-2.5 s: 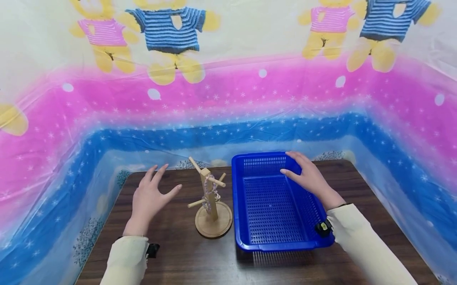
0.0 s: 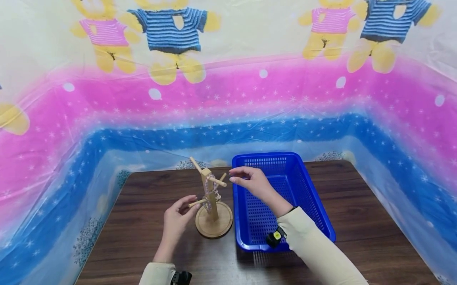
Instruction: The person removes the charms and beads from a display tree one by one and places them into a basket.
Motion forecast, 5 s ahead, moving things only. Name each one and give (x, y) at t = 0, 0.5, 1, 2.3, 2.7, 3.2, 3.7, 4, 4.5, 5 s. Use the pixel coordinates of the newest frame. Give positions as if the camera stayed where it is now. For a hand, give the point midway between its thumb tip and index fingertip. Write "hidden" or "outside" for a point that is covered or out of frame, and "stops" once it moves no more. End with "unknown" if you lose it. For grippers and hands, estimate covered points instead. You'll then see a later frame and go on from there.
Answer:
pink beaded bracelet: (211, 187) (211, 187) (211, 187) (212, 187) (215, 186) (217, 188) (221, 188) (224, 189) (232, 193) (243, 193)
right hand: (226, 174) (217, 177) (212, 178) (215, 177) (216, 176) (217, 177) (220, 177) (223, 177) (230, 181) (240, 181)

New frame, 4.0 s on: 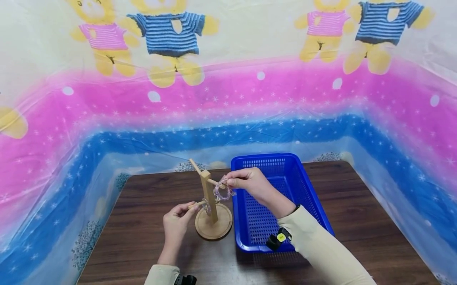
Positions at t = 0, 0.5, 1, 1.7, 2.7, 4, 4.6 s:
pink beaded bracelet: (224, 190) (231, 194) (242, 194) (246, 186) (247, 192) (250, 207) (252, 207)
right hand: (222, 179) (229, 182) (239, 182) (242, 176) (242, 182) (244, 198) (247, 198)

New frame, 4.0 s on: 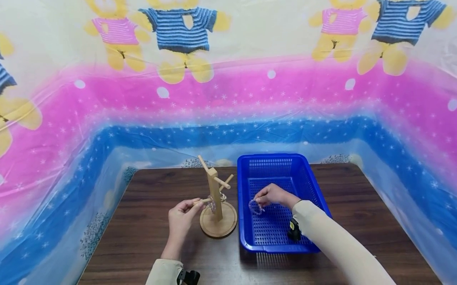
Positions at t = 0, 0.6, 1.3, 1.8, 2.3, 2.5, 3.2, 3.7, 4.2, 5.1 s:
right hand: (250, 198) (252, 198) (258, 197) (259, 199) (260, 200) (260, 201) (249, 175) (237, 170) (229, 173) (230, 178)

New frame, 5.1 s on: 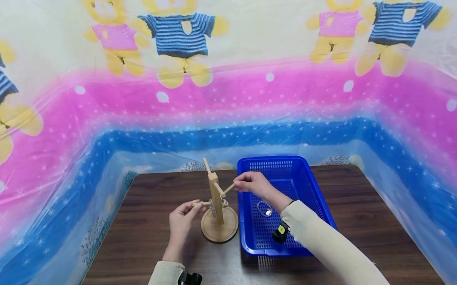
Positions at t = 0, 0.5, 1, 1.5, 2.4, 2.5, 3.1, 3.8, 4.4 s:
left hand: (198, 198) (198, 195) (198, 192) (196, 189) (204, 184) (205, 184) (177, 182) (184, 178) (184, 178)
right hand: (230, 181) (232, 187) (232, 193) (229, 199) (217, 208) (215, 208) (216, 209) (213, 210) (218, 200)

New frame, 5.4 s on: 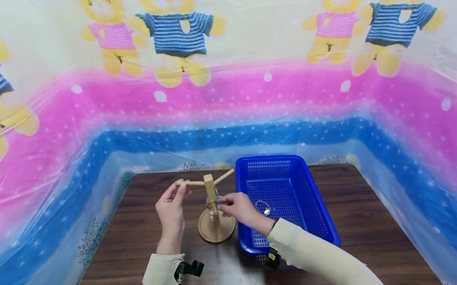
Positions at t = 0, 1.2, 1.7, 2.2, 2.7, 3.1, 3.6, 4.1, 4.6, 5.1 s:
key ring with cream figurine charm: (213, 212) (212, 213) (213, 214) (215, 214) (216, 216) (216, 219) (223, 221) (238, 206) (249, 189) (252, 183)
right hand: (214, 202) (214, 204) (214, 205) (215, 204) (216, 207) (218, 208) (224, 209) (237, 196) (248, 180) (251, 174)

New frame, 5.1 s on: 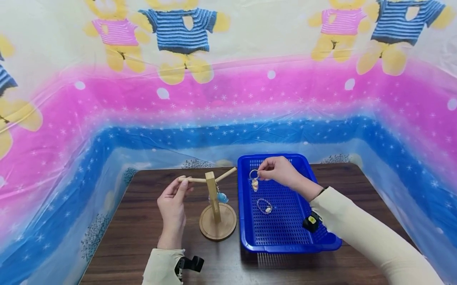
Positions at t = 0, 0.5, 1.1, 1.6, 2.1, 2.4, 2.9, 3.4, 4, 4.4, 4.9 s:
key ring with cream figurine charm: (254, 181) (266, 179) (270, 186) (271, 191) (272, 193) (273, 193) (277, 192) stops
right hand: (253, 172) (263, 172) (268, 178) (269, 184) (270, 187) (271, 187) (278, 187) stops

